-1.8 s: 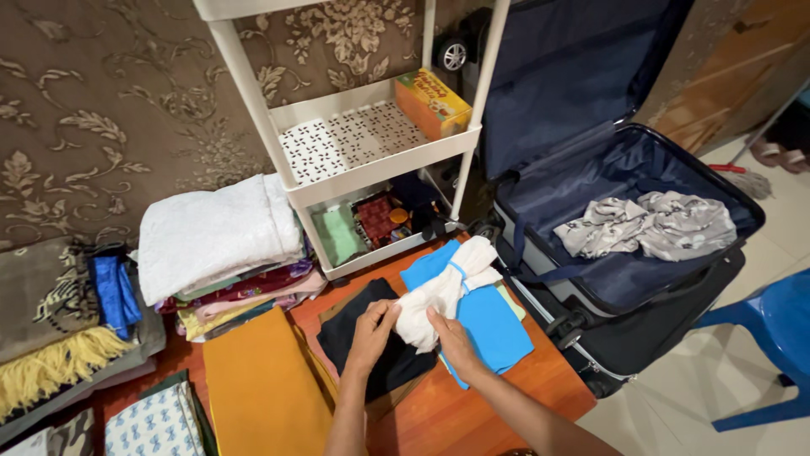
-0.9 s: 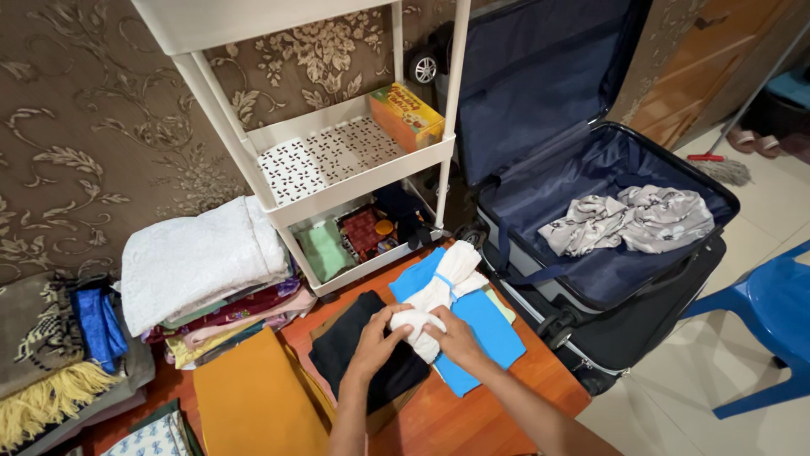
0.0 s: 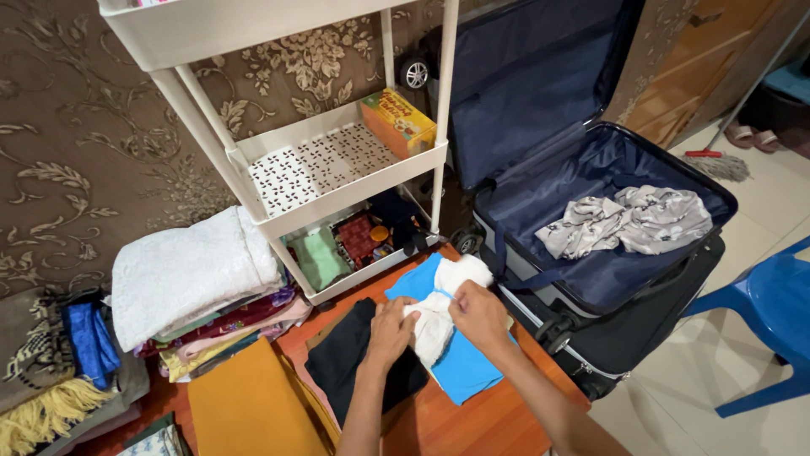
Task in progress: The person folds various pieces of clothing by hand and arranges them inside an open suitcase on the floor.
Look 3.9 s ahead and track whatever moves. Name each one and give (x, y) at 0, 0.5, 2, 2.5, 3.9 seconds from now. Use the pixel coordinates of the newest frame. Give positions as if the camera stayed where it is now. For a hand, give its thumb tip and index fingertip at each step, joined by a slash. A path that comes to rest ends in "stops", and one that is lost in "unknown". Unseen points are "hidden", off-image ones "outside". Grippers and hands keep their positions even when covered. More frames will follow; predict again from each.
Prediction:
white garment with blue ribbon: (443, 304) (448, 302) (457, 301) (445, 291) (488, 275)
left hand: (417, 316)/(414, 304) (418, 312)/(414, 305) (444, 303)/(435, 288) (429, 294)/(420, 282) (458, 248)/(478, 224)
right hand: (453, 303)/(461, 301) (424, 340)/(432, 314) (473, 294)/(488, 286) (436, 336)/(439, 291) (501, 304)/(517, 274)

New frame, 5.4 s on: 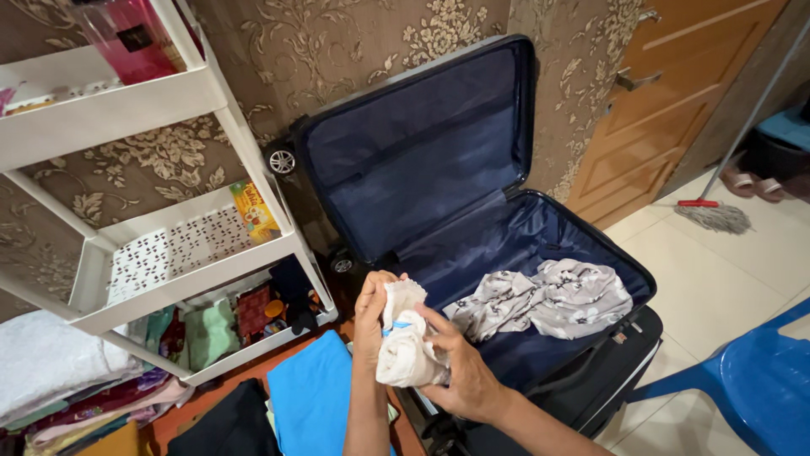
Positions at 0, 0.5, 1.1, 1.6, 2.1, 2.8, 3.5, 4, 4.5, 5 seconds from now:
white garment with blue ribbon: (408, 338) (389, 344) (324, 384) (321, 379) (323, 392) (324, 393) (314, 393) (314, 386) (328, 367) (334, 361)
left hand: (380, 280)/(389, 290) (356, 286)/(367, 290) (300, 336)/(307, 340) (319, 404)/(310, 389) (324, 453)/(321, 431) (326, 450)/(326, 431) outside/(317, 443) (312, 439)/(316, 415) (339, 395)/(337, 382) (347, 373)/(334, 370)
right hand: (413, 383)/(430, 340) (397, 398)/(414, 361) (352, 414)/(330, 405) (344, 416)/(332, 396) (340, 378)/(338, 367) (309, 409)/(307, 391) (319, 444)/(311, 426) (319, 444)/(322, 416) (327, 407)/(322, 392) (329, 414)/(319, 379)

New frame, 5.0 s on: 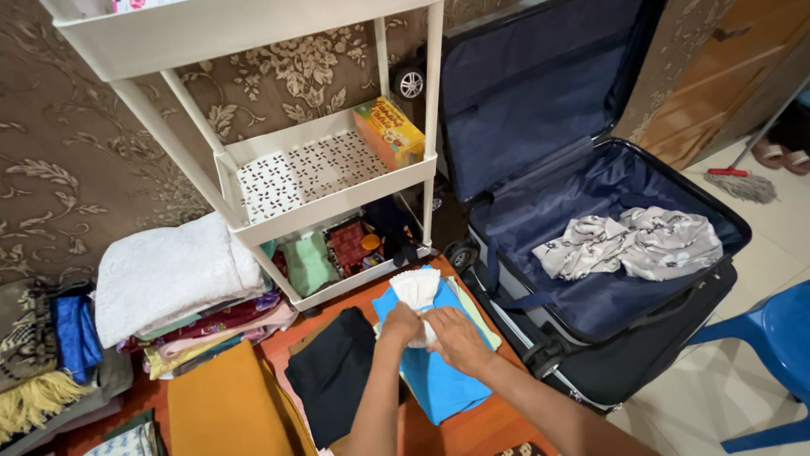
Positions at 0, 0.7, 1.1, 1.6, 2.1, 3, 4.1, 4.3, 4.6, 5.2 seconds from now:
white garment with blue ribbon: (418, 301) (426, 297) (429, 295) (433, 302) (433, 338) (430, 351) (423, 358) (421, 345) (408, 329) (417, 339)
left hand: (420, 316)/(405, 313) (428, 308)/(420, 296) (434, 310)/(423, 297) (433, 328)/(426, 307) (431, 364)/(420, 344) (414, 368)/(416, 359) (413, 374)/(409, 355) (406, 354)/(390, 345) (389, 325)/(379, 306) (398, 341)/(401, 320)
right hand: (429, 347)/(421, 315) (434, 321)/(425, 299) (429, 278)/(428, 262) (437, 299)/(436, 293) (450, 365)/(441, 360) (438, 366)/(437, 332) (424, 367)/(428, 329) (422, 349)/(430, 315) (419, 342)/(429, 311) (435, 339)/(432, 332)

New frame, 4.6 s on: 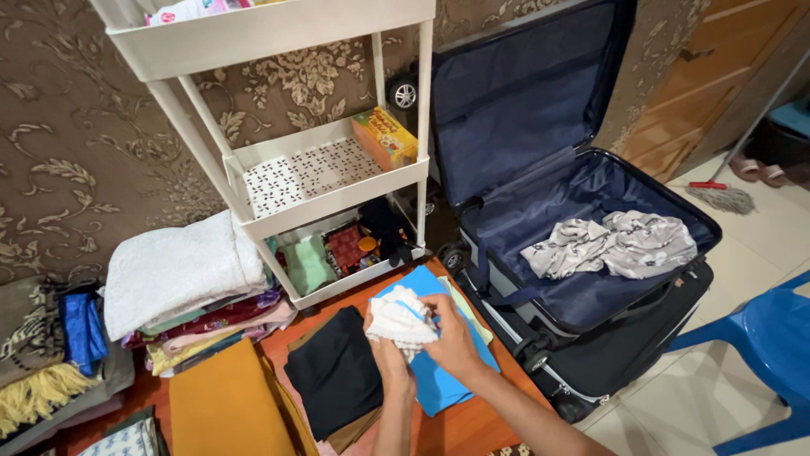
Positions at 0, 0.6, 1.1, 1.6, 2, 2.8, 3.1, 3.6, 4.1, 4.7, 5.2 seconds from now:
white garment with blue ribbon: (402, 320) (412, 332) (414, 345) (415, 347) (419, 354) (418, 368) (424, 351) (437, 348) (432, 358) (421, 341) (420, 338)
left hand: (385, 317)/(375, 301) (393, 334)/(396, 314) (389, 327)/(405, 319) (388, 328)/(404, 322) (392, 334)/(396, 330) (402, 348)/(415, 341) (403, 345)/(415, 334) (425, 348)/(419, 327) (419, 357)/(413, 333) (407, 330)/(405, 318) (408, 327)/(401, 321)
right hand: (413, 331)/(422, 301) (428, 332)/(425, 325) (424, 314)/(416, 328) (425, 316)/(432, 331) (435, 325)/(435, 334) (445, 380)/(419, 334) (433, 362)/(438, 324) (448, 356)/(440, 334) (459, 339)/(445, 331) (435, 330)/(441, 323) (434, 338)/(435, 312)

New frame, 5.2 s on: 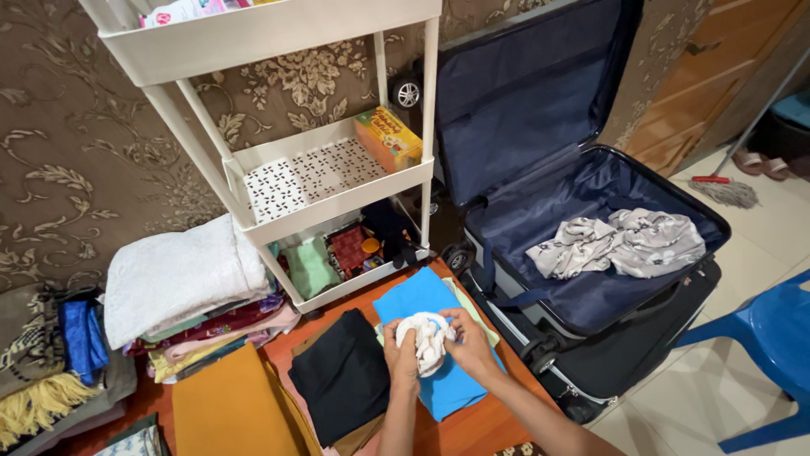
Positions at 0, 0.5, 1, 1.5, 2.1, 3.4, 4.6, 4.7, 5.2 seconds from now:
white garment with blue ribbon: (425, 341) (424, 344) (427, 348) (430, 350) (430, 349) (432, 340) (446, 325) (445, 324) (439, 324)
left hand: (412, 330)/(406, 323) (417, 335)/(404, 325) (422, 338)/(407, 329) (425, 340)/(407, 329) (423, 340)/(406, 330) (421, 331)/(409, 324) (428, 329)/(426, 322) (430, 332)/(428, 321) (423, 330)/(421, 326)
right hand: (440, 341)/(441, 315) (441, 333)/(439, 319) (441, 338)/(442, 325) (449, 337)/(440, 323) (445, 342)/(444, 330) (431, 363)/(436, 323) (446, 314)/(443, 298) (442, 316)/(440, 297) (446, 320)/(437, 303)

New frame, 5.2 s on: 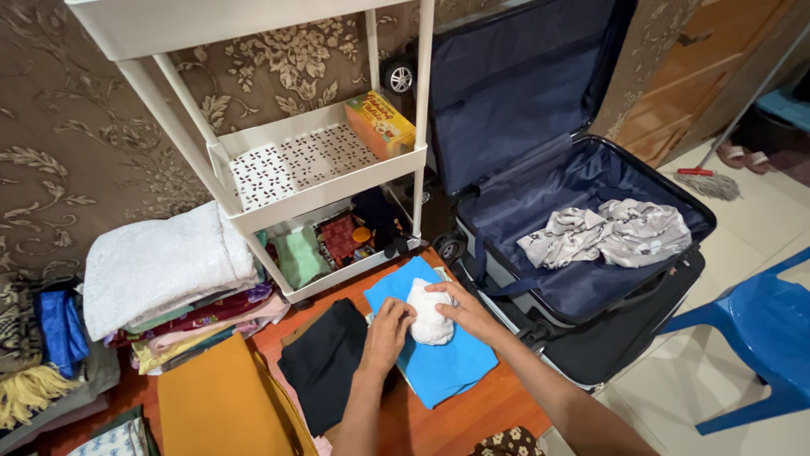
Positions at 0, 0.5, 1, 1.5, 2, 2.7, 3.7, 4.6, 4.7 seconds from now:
white garment with blue ribbon: (430, 313) (431, 293) (432, 312) (435, 320) (432, 323) (436, 324) (433, 327) (402, 300) (400, 302)
left hand: (415, 319)/(412, 315) (415, 305)/(402, 301) (410, 309)/(408, 308) (414, 314)/(412, 313) (416, 314)/(414, 314) (431, 326)/(414, 307) (424, 330)/(415, 324) (402, 305)/(381, 297) (400, 304)/(377, 298)
right hand: (438, 309)/(428, 291) (431, 311)/(443, 279) (431, 321)/(430, 294) (435, 332)/(435, 316) (431, 329)/(438, 316) (450, 316)/(439, 302) (435, 321)/(437, 313) (425, 312)/(426, 287) (412, 317)/(418, 281)

